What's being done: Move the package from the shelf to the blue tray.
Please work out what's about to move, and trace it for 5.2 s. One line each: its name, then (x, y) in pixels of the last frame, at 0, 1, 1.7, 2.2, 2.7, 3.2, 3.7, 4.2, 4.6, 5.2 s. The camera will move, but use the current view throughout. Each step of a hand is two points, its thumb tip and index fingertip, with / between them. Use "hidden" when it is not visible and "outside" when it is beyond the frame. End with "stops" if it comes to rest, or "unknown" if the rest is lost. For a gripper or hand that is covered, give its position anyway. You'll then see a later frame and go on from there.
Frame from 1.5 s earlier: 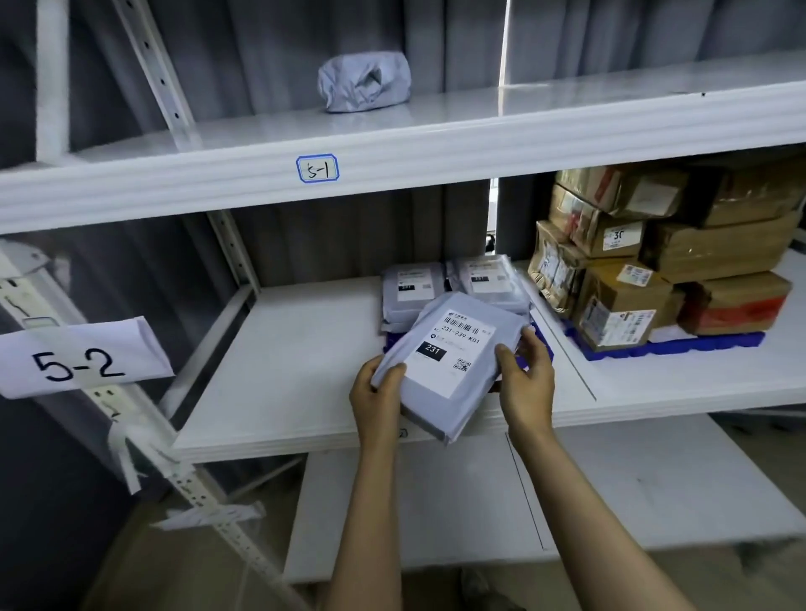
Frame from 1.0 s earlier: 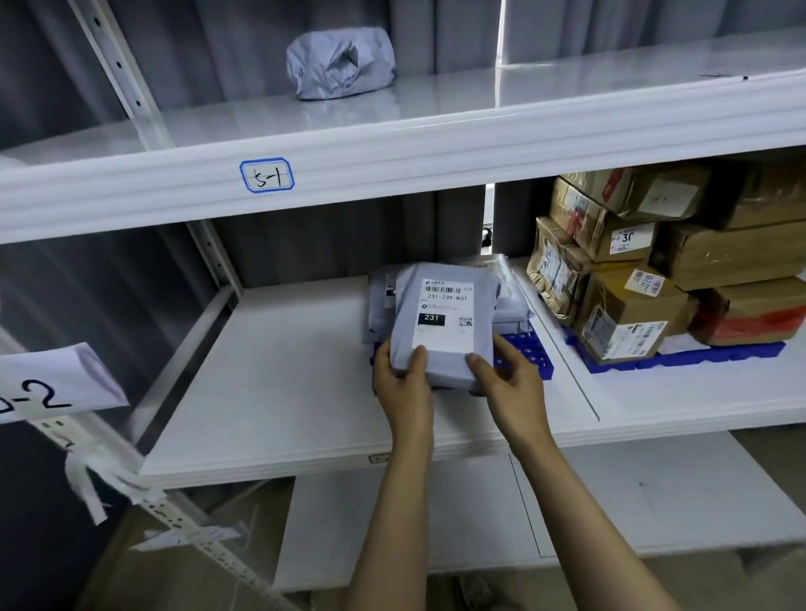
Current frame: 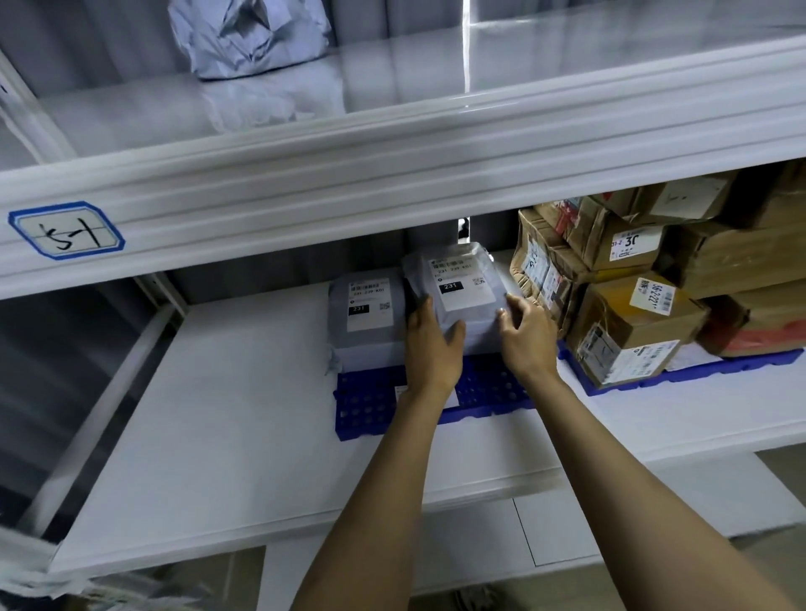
crumpled grey mailer package: (249, 33) (249, 33) (249, 33) (249, 33) outside outside outside outside outside (527, 485)
left hand: (459, 318)/(428, 291) (458, 374)/(435, 304) outside outside (204, 18)/outside outside outside outside outside (463, 443)/(475, 462)
right hand: (502, 308)/(512, 290) (507, 353)/(514, 273) outside outside outside outside outside outside unknown

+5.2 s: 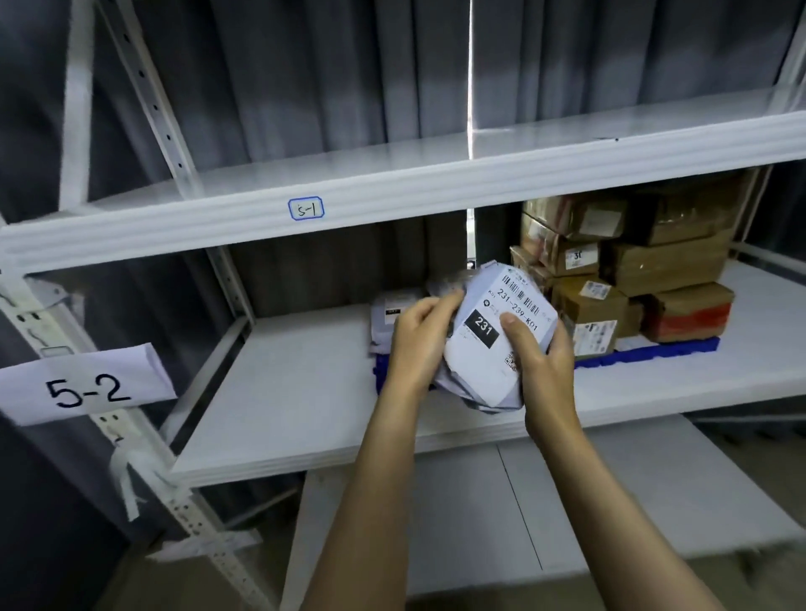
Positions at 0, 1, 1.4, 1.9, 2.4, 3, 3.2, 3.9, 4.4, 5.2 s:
flat grey mailer package: (448, 285) (448, 285) (448, 285) (448, 285) (448, 285) (448, 285) (448, 285) (448, 285) (448, 285) (468, 288)
crumpled grey mailer package: (494, 335) (519, 353) (508, 349) (486, 346) (485, 345) (490, 342) (489, 345) stops
left hand: (461, 297)/(467, 317) (461, 368)/(456, 351) (462, 375)/(453, 351) (468, 347)/(455, 329) (488, 362)/(463, 328) (487, 359)/(466, 329) (487, 371)/(470, 339) (486, 363)/(450, 328) (451, 306)/(418, 302) (458, 300)/(451, 304)
right hand: (500, 316)/(518, 303) (544, 337)/(552, 352) (532, 331)/(538, 343) (507, 334)/(512, 351) (510, 334)/(512, 343) (507, 324)/(509, 315) (509, 319)/(507, 324) (511, 316)/(522, 316) (508, 296)/(517, 292) (493, 298)/(493, 309)

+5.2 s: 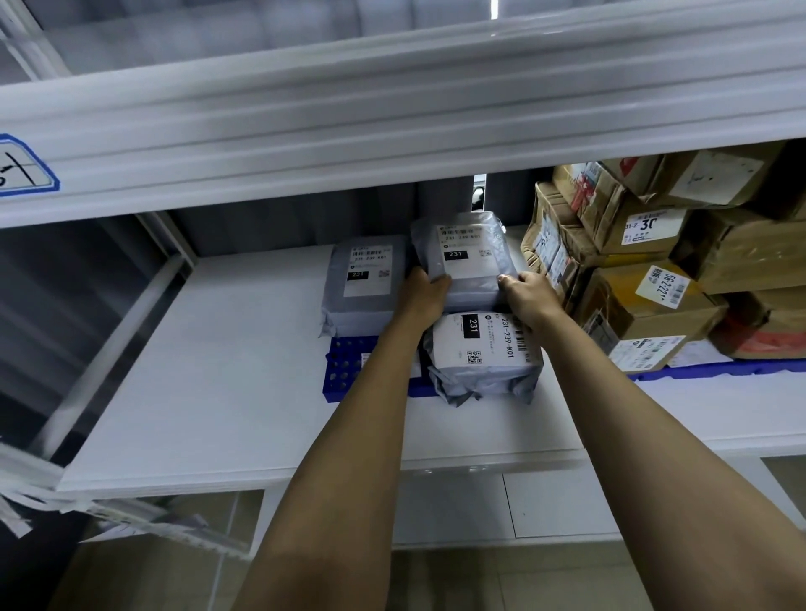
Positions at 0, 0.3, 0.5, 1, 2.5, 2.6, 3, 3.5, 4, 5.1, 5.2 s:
left hand: (446, 274)/(437, 275) (370, 263)/(346, 258) (361, 292)/(330, 287) (376, 298)/(353, 291) (480, 385)/(472, 312) (478, 381)/(473, 317) (484, 371)/(474, 319) (467, 385)/(456, 329) (438, 333)/(422, 334) (426, 304)/(430, 304) (429, 304)/(430, 300)
right hand: (499, 274)/(497, 288) (489, 272)/(495, 284) (486, 272)/(493, 283) (480, 274)/(489, 284) (497, 327)/(518, 301) (491, 343)/(516, 312) (499, 383)/(519, 322) (522, 375)/(531, 343) (517, 334)/(539, 317) (509, 294)/(514, 276) (508, 289)/(516, 273)

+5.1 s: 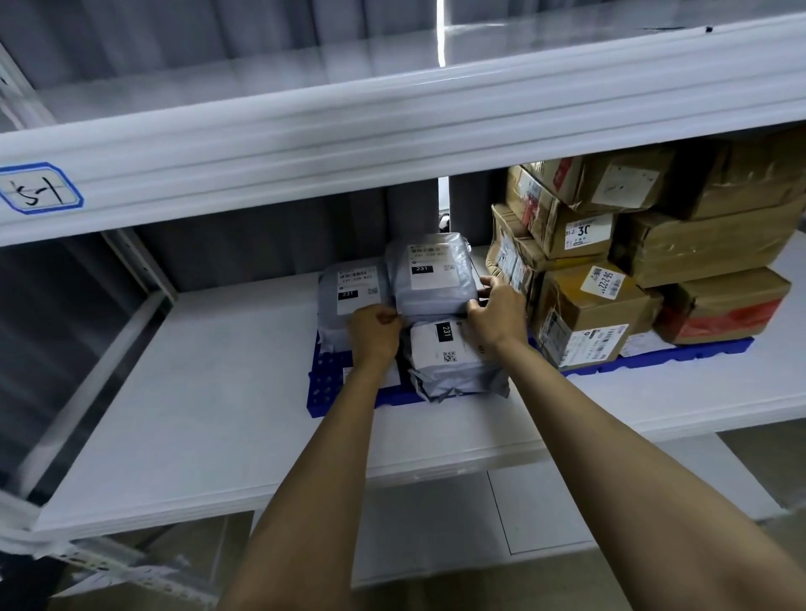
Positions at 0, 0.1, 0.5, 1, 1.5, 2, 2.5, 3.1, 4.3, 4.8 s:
left hand: (401, 316)/(404, 315) (403, 315)/(404, 311) (415, 321)/(415, 318) (406, 284)/(413, 291) (398, 248)/(382, 238) (404, 249)/(399, 249) (396, 255)/(411, 265) (399, 275)/(404, 293) (456, 374)/(414, 331) (449, 394)/(408, 347)
right hand: (474, 299)/(477, 284) (472, 295)/(479, 282) (482, 284)/(491, 279) (463, 275)/(470, 286) (456, 260)/(458, 258) (453, 245)/(447, 219) (453, 253)/(441, 249) (454, 254)/(451, 262) (514, 311)/(503, 314) (496, 359)/(504, 334)

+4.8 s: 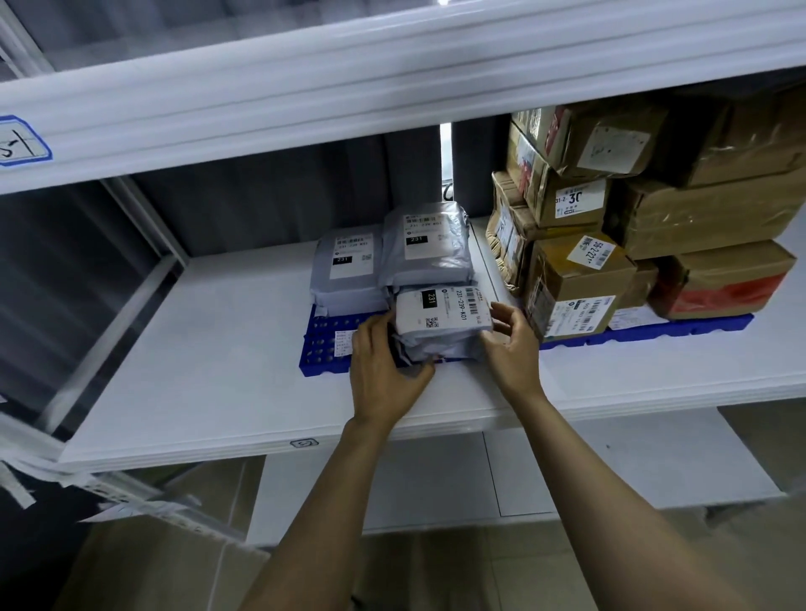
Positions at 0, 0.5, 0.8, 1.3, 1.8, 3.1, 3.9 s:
left hand: (431, 358)/(393, 312) (411, 357)/(391, 329) (396, 357)/(376, 327) (349, 317)/(333, 287) (383, 303)/(372, 277) (626, 238)/(597, 191) (675, 230)/(646, 188)
right hand: (479, 326)/(490, 302) (478, 328)/(490, 315) (494, 318)/(494, 304) (446, 243)/(461, 244) (443, 246)/(462, 238) (745, 253)/(726, 242) (693, 144)/outside

